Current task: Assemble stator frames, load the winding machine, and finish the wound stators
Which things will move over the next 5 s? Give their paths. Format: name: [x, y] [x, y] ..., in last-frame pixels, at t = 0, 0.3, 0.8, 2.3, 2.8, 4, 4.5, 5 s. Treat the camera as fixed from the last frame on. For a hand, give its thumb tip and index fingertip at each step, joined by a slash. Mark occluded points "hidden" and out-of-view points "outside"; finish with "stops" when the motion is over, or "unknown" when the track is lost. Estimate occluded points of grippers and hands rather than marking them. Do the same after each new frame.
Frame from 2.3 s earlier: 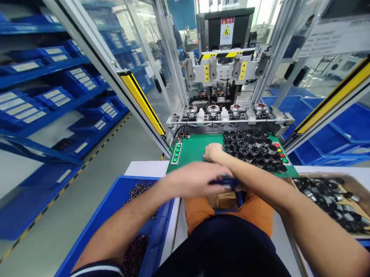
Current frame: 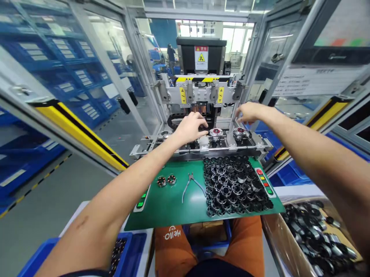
red-wound stator: [216, 132] [216, 130] [215, 133] [161, 191] stops
red-wound stator: [240, 131] [240, 130] [238, 130] [173, 188] stops
unwound black and silver stator: hidden hidden hidden hidden hidden [349, 253] [240, 227] [177, 214]
unwound black and silver stator: hidden hidden hidden hidden hidden [363, 267] [298, 229] [284, 205]
left hand: [205, 133]/[205, 130] [218, 135]/[214, 132] [219, 138]/[213, 136] [163, 200]/[163, 194] [243, 246]/[249, 250] [334, 268]/[318, 234] [229, 233]/[218, 211] [175, 213]/[167, 206]
right hand: [236, 124]/[236, 121] [237, 137]/[239, 134] [238, 138]/[241, 138] [189, 228]/[185, 216] [293, 258]/[288, 251] [337, 273]/[340, 253] [295, 236]/[296, 217] [277, 205]/[284, 199]

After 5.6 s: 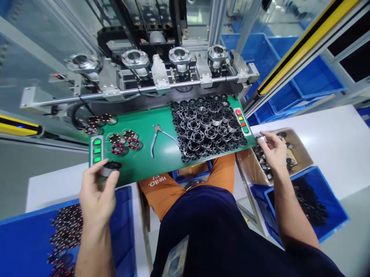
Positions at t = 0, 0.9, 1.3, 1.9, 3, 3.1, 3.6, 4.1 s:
red-wound stator: [134, 144] [134, 144] [134, 144] [134, 144] [134, 144] [136, 142] [114, 148] hidden
unwound black and silver stator: [111, 168] [88, 148] [24, 26] [68, 48] [77, 58] stops
unwound black and silver stator: [261, 140] [266, 109] [133, 31] [136, 48] [132, 54] stops
left hand: [125, 174]/[104, 168] [104, 152]/[85, 138] [51, 34]/[30, 26] [74, 58]/[60, 44] [122, 129]/[118, 113] [138, 149]/[138, 138] [128, 153]/[127, 147] [251, 188]/[259, 181]
right hand: [257, 140]/[262, 135] [256, 117]/[265, 106] [135, 47]/[125, 26] [139, 62]/[130, 45] [135, 87]/[115, 42] [136, 99]/[112, 49] [287, 130]/[289, 118] [268, 166]/[271, 160]

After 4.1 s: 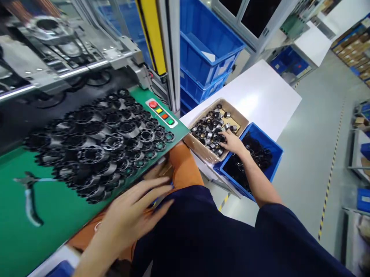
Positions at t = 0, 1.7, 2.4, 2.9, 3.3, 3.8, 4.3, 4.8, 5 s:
unwound black and silver stator: hidden [179, 132] [182, 130] [183, 128] [120, 77] outside [32, 7] [40, 22] [38, 22]
left hand: [184, 188]/[188, 177] outside outside outside outside outside outside outside [10, 76]/outside
right hand: [217, 143]/[218, 136] [176, 136]/[183, 125] [181, 132]/[185, 121] [179, 132]/[184, 122] [135, 94]/[130, 71] [29, 16]/outside [53, 35]/[46, 13] [58, 44]/[29, 10] [74, 60]/[27, 15]

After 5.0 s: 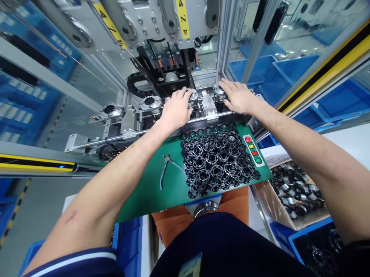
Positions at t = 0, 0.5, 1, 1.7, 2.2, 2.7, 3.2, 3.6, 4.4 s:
blue-handled cutters: [169, 167] [169, 167] [169, 167] [162, 182] [125, 206] hidden hidden hidden hidden
left hand: [196, 111]/[193, 91] [112, 117]/[106, 103] [148, 110]/[146, 92] [145, 199]/[149, 193] [110, 226]/[114, 221] [199, 249]/[209, 235] [319, 195]/[318, 195] [312, 189]/[309, 187] [310, 177]/[315, 173]
right hand: [221, 105]/[216, 83] [223, 103]/[218, 83] [188, 104]/[183, 82] [272, 159]/[274, 156] [253, 165]/[258, 158] [263, 172]/[266, 162] [310, 192]/[311, 186] [310, 193]/[310, 188] [310, 199]/[313, 194]

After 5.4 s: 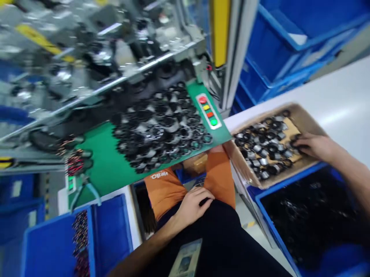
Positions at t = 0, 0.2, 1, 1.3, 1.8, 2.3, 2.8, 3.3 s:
pair of unwound stators: [299, 143] [303, 146] [98, 143] [130, 117] [142, 120] hidden hidden hidden
left hand: [212, 196]/[217, 202] [176, 196]/[179, 200] [99, 174]/[110, 168] [112, 173]/[115, 170] [116, 171]/[118, 170] unknown
right hand: [293, 144]/[293, 149] [300, 145]/[299, 149] [85, 147]/[103, 161] [130, 114]/[136, 128] [146, 112]/[147, 127] [272, 130]/[270, 123] [276, 154]/[279, 147] [290, 148]/[286, 140]

